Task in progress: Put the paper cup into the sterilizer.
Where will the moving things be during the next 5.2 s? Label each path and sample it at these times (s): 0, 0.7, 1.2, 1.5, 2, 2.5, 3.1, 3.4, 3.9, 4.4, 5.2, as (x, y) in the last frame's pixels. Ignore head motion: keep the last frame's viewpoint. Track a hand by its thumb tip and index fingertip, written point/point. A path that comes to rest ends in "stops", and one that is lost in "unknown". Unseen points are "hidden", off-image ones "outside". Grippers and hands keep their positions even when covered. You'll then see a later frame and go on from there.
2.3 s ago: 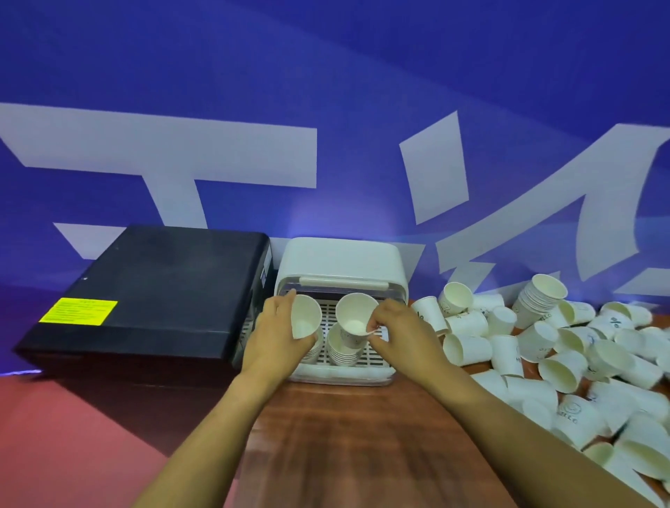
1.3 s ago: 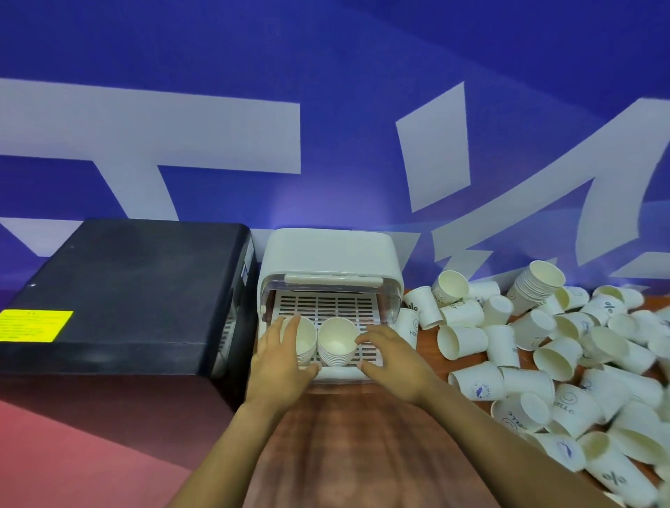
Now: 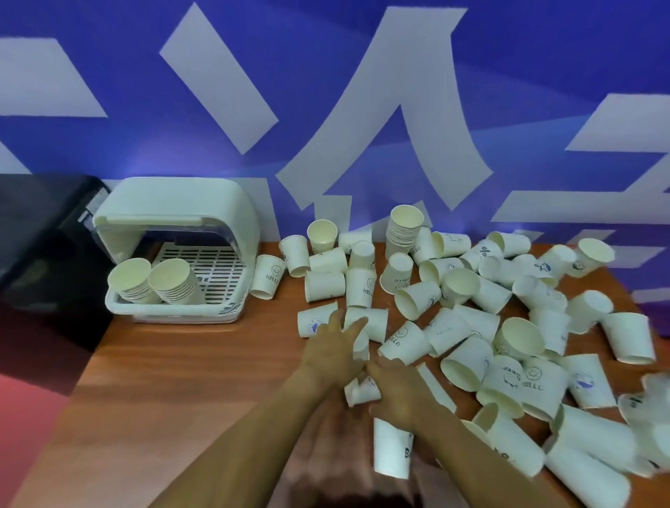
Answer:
paper cup with HELLO smiley: (359, 344) (327, 366) (273, 338) (242, 340) (131, 339) (73, 282) (90, 251) (105, 254) (135, 276) (125, 274) (125, 274)
white paper cup with small logo: (362, 391) (360, 384) (339, 337) (295, 330) (179, 334) (125, 293) (129, 257) (141, 259) (160, 275) (166, 275) (166, 275)
left hand: (366, 355)/(366, 312) (338, 356)/(319, 338) (277, 343)/(253, 338) (246, 352)/(242, 336) (119, 349)/(133, 318) (72, 306)/(56, 260) (103, 270)/(73, 232) (111, 275)/(90, 237) (127, 305)/(126, 259) (109, 315)/(100, 261) (310, 443)/(291, 383)
right hand: (362, 405)/(362, 371) (365, 396)/(357, 361) (328, 349)/(347, 306) (289, 338)/(305, 302) (179, 345)/(209, 303) (127, 311)/(156, 268) (126, 273)/(155, 238) (132, 273)/(163, 242) (145, 298)/(182, 256) (158, 331)/(196, 285) (369, 447)/(385, 383)

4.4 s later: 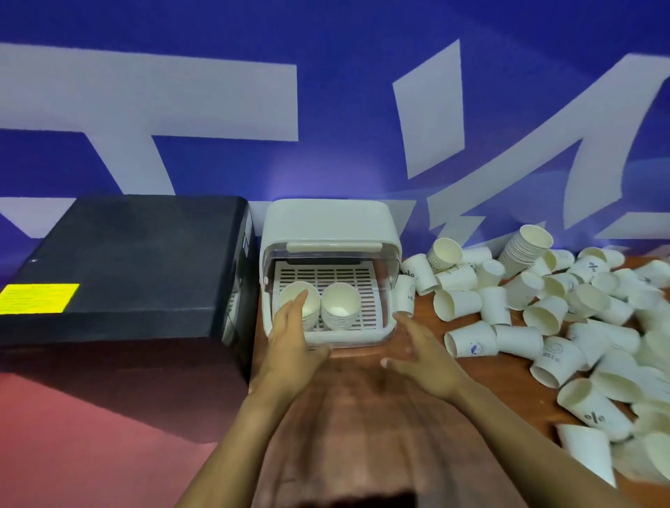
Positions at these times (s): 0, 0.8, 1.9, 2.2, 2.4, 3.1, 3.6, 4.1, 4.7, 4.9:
paper cup with black lettering: (586, 452) (586, 452) (587, 422) (554, 416) (516, 386) (302, 314) (296, 281) (302, 282) (299, 297) (299, 297)
white printed paper cup: (656, 448) (656, 448) (656, 438) (614, 402) (593, 386) (387, 326) (348, 287) (340, 290) (340, 296) (340, 296)
left hand: (327, 348)/(303, 290) (567, 465)/(519, 407) (618, 446)/(563, 392) (572, 439)/(544, 387) (531, 405)/(513, 357) (326, 339)/(303, 288) (317, 296)/(286, 253) (323, 294)/(300, 262) (319, 331)/(303, 288) (360, 374)/(361, 344)
right hand: (378, 362)/(390, 311) (619, 464)/(610, 402) outside/(660, 422) (643, 430)/(618, 385) (605, 409)/(600, 374) (377, 346)/(387, 291) (338, 303)/(356, 251) (328, 302)/(345, 259) (355, 333)/(358, 301) (389, 362)/(388, 345)

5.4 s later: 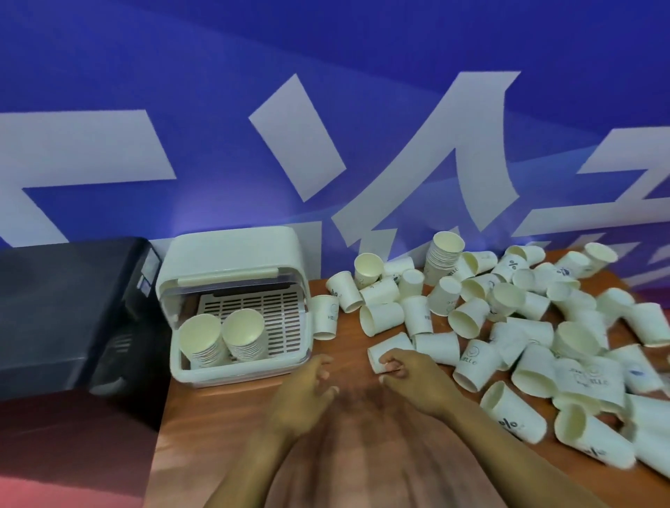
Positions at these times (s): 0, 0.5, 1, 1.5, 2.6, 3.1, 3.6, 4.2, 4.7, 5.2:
paper cup with blue logo: (389, 352) (395, 352) (396, 356) (396, 351) (283, 366) (200, 365) (165, 321) (199, 331) stops
white paper cup: (438, 348) (435, 346) (430, 352) (437, 347) (347, 369) (271, 365) (232, 317) (237, 325) stops
left hand: (338, 386)/(336, 358) (403, 358)/(392, 330) (416, 359)/(398, 320) (414, 357)/(393, 320) (294, 382)/(275, 338) (201, 385)/(181, 333) (171, 334)/(146, 294) (204, 347)/(187, 308) (210, 357)/(182, 311) (251, 423)/(241, 377)
right hand: (380, 377)/(378, 361) (447, 354)/(440, 326) (449, 359)/(437, 320) (452, 348)/(441, 317) (337, 371)/(343, 332) (256, 372)/(267, 330) (216, 327)/(229, 284) (220, 338)/(236, 295) (233, 354)/(249, 306) (339, 427)/(350, 385)

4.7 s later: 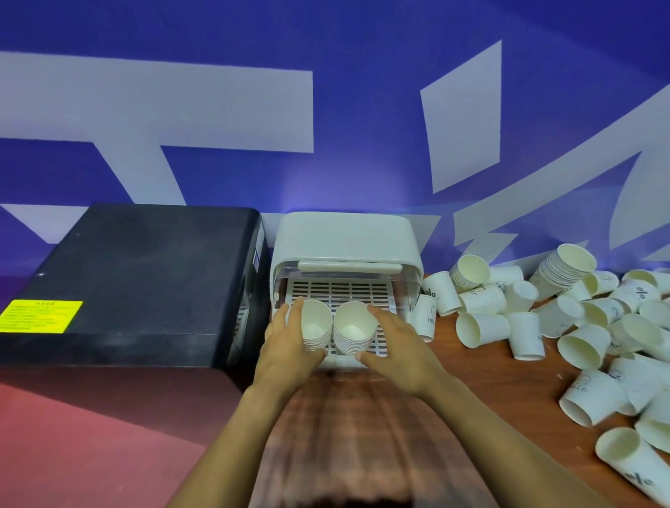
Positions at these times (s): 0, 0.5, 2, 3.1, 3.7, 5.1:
paper cup with percent sign: (633, 461) (633, 461) (644, 467) (573, 427) (349, 399) (315, 316)
paper cup with black print: outside outside outside outside (480, 423) (358, 318)
left hand: (327, 349)/(299, 295) (377, 429)/(363, 377) (629, 453)/(647, 411) (611, 444)/(559, 383) (372, 417)/(333, 352) (333, 326)/(307, 284)
right hand: (356, 351)/(369, 300) (471, 453)/(476, 406) outside outside (473, 449)/(470, 382) (344, 335)/(367, 283)

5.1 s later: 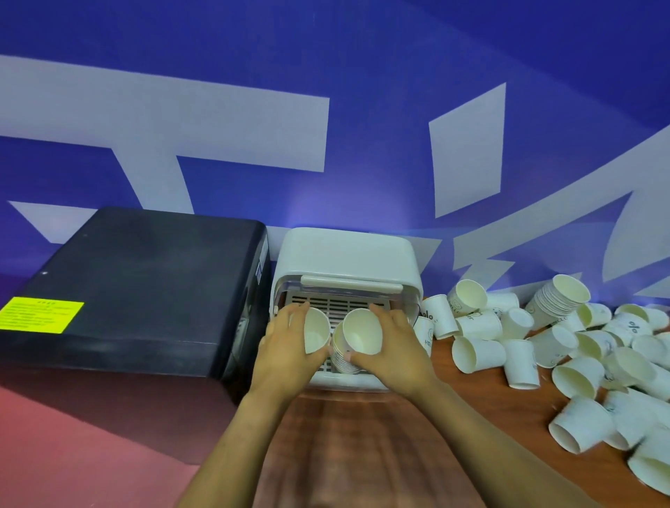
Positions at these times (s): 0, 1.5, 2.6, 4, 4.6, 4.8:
white paper cup: (478, 354) (478, 354) (479, 357) (362, 411) (316, 319) (315, 324)
paper cup with HELLO smiley: (520, 363) (520, 363) (518, 363) (435, 388) (381, 326) (372, 325)
left hand: (332, 342)/(309, 299) (525, 410)/(513, 377) (479, 370)/(464, 336) (382, 422)/(368, 361) (334, 331)/(318, 283) (329, 334)/(318, 292)
right hand: (343, 351)/(368, 301) (575, 407)/(564, 380) (515, 361)/(527, 336) (435, 414)/(436, 349) (365, 347)/(400, 297) (356, 342)/(386, 296)

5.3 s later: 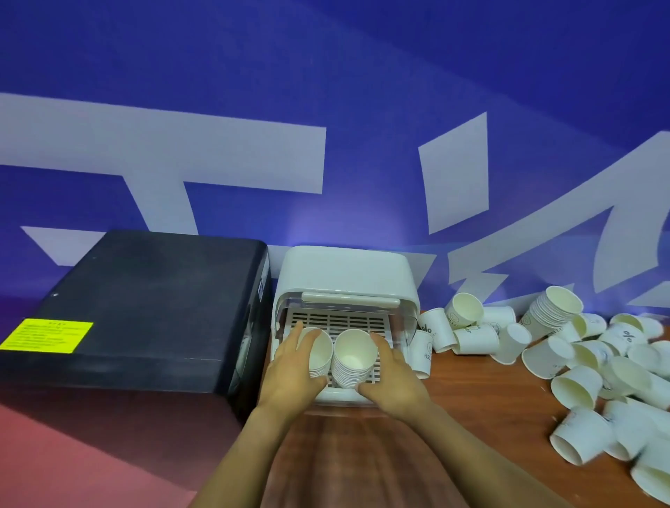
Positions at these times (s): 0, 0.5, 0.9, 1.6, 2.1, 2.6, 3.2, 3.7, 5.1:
white paper cup: (317, 350) (312, 338) (321, 312) hidden hidden hidden hidden hidden hidden
paper cup with HELLO smiley: (355, 351) (356, 347) (368, 322) hidden hidden hidden hidden hidden hidden
stack of paper cups: (317, 363) (312, 350) (320, 324) (314, 321) stops
stack of paper cups: (353, 364) (354, 359) (363, 336) (367, 324) stops
paper cup with HELLO print: (581, 436) (581, 436) (581, 436) (581, 436) (581, 436) (581, 436) (581, 436) (592, 429) (502, 485)
white paper cup with small print: (653, 468) (653, 468) (653, 468) (653, 468) (653, 468) (653, 468) (653, 468) (641, 475) (568, 476)
left hand: (327, 373)/(322, 327) (328, 368)/(297, 323) (339, 330)/(311, 303) (351, 375)/(325, 343) (449, 490)/(438, 451) outside/(521, 504) (649, 501)/(618, 469) (615, 442)/(584, 400) (546, 502)/(495, 455)
right hand: (356, 386)/(369, 331) (342, 377)/(361, 347) (347, 342)/(369, 326) (369, 369)/(381, 346) (518, 507)/(519, 478) outside/(586, 476) outside outside/(648, 466) outside/(572, 445)

